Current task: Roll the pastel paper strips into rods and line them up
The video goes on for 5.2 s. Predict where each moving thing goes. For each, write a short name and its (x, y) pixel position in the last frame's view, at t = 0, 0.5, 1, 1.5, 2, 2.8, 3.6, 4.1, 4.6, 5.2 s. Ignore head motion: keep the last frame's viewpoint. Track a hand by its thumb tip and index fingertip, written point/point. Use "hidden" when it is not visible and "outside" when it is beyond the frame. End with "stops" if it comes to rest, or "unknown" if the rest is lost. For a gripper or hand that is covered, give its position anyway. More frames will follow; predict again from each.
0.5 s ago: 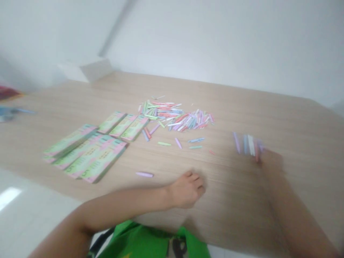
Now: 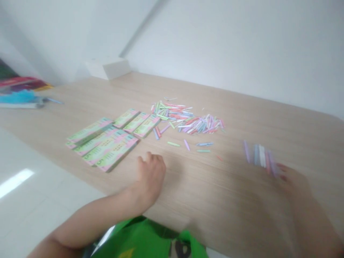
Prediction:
purple pen barrel: (157, 166) (160, 162) (182, 133) (177, 130) hidden hidden hidden hidden hidden hidden
blue pen barrel: (205, 144) (205, 144) (205, 144) (205, 144) (205, 144) (210, 143) (219, 156) (215, 169) (214, 167) (224, 159)
left hand: (160, 165)/(163, 165) (158, 165)/(158, 163) (188, 135)/(184, 136) (179, 132)/(172, 132) (180, 132)/(175, 132) (211, 137)/(207, 135) (214, 159)/(211, 157) (190, 127)/(193, 127) (196, 134)/(195, 134) (208, 157)/(209, 158)

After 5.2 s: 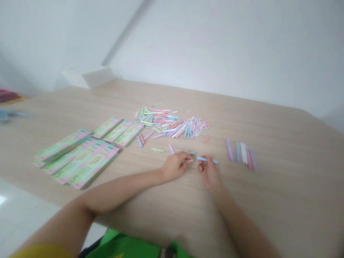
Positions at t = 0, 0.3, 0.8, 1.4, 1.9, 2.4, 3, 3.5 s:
blue pen barrel: (207, 160) (203, 162) (200, 164) (197, 165) (196, 165) (199, 168) (195, 165) (182, 165)
pink pen cap: (207, 139) (226, 148) stops
left hand: (191, 160)/(193, 161) (191, 167)/(192, 169) (189, 167)/(192, 159) (187, 160)/(185, 160) (186, 163)/(184, 164) (188, 169)/(189, 173) (184, 163)/(190, 159) (182, 158)/(184, 156)
right hand: (209, 154)/(203, 158) (203, 157)/(199, 162) (198, 160)/(195, 165) (197, 161)/(196, 161) (195, 165)/(196, 164) (198, 166)/(199, 171) (195, 165)/(193, 162) (180, 174)/(183, 160)

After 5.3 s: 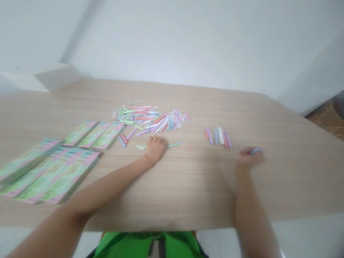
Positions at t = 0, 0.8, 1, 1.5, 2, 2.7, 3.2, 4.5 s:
blue pen barrel: hidden hidden hidden (175, 141) (169, 157) (169, 156) (168, 157) (196, 142)
left hand: (162, 143)/(162, 144) (161, 141)/(160, 140) (160, 140)/(159, 140) (155, 144)/(157, 143) (164, 152)/(167, 155) (165, 156)/(165, 155) (165, 159)/(165, 155) (179, 142)/(178, 143)

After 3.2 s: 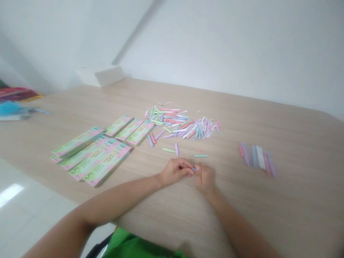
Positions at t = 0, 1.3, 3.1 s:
blue pen barrel: (196, 170) (230, 160) (227, 158)
left hand: (194, 172)/(192, 167) (207, 154)/(205, 154) unknown
right hand: (197, 167)/(193, 173) (229, 159)/(225, 161) (226, 159)/(222, 161)

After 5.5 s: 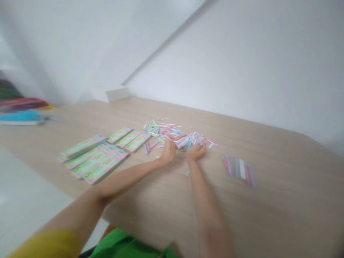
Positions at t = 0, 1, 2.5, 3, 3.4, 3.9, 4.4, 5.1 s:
blue pen barrel: (202, 145) (178, 173) (175, 174) (200, 170) (197, 169) (195, 170) (203, 167) (186, 171)
mint green pen barrel: (189, 173) (171, 153) stops
white pen refill: (169, 139) (164, 168) (171, 169) (207, 164) (200, 168) (198, 167) (207, 163) (183, 168)
left hand: (177, 141)/(174, 141) (166, 167)/(166, 171) (173, 169)/(173, 165) (167, 169)/(164, 167) (166, 171)/(168, 166) (171, 171)/(172, 166) (176, 177)/(174, 172) (175, 165)/(175, 166)
right hand: (201, 145)/(198, 144) (178, 173)/(176, 176) (175, 173)/(173, 177) (195, 171)/(192, 172) (194, 171)/(192, 171) (196, 168)/(190, 174) (203, 166)/(198, 165) (183, 168)/(182, 177)

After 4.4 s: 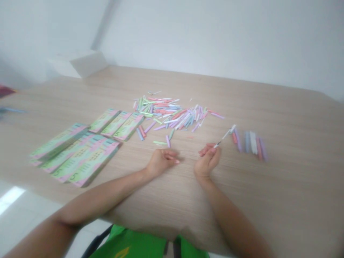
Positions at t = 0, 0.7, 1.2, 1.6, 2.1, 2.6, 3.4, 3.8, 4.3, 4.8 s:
blue pen barrel: (213, 150) (191, 155) (187, 160) (186, 161) (187, 161) (192, 164) (187, 162) (211, 162) (206, 164) (215, 159)
white pen refill: (218, 144) (188, 152) (182, 158) (179, 159) (180, 159) (182, 159) (186, 160) (215, 158) (218, 153) (220, 154)
left hand: (181, 162)/(177, 156) (177, 150)/(178, 150) (173, 149)/(177, 155) (173, 151)/(176, 157) (174, 152)/(176, 157) (179, 154)/(178, 156) (169, 144)/(170, 130) (131, 123)/(128, 122) (138, 124)/(136, 128) (152, 112)/(154, 112)
right hand: (214, 149)/(207, 147) (188, 152)/(187, 162) (184, 156)/(186, 165) (184, 157)/(186, 166) (186, 157)/(186, 166) (184, 155)/(188, 164) (191, 156)/(179, 162) (226, 157)/(203, 145) (220, 152)/(208, 149) (224, 154)/(211, 162)

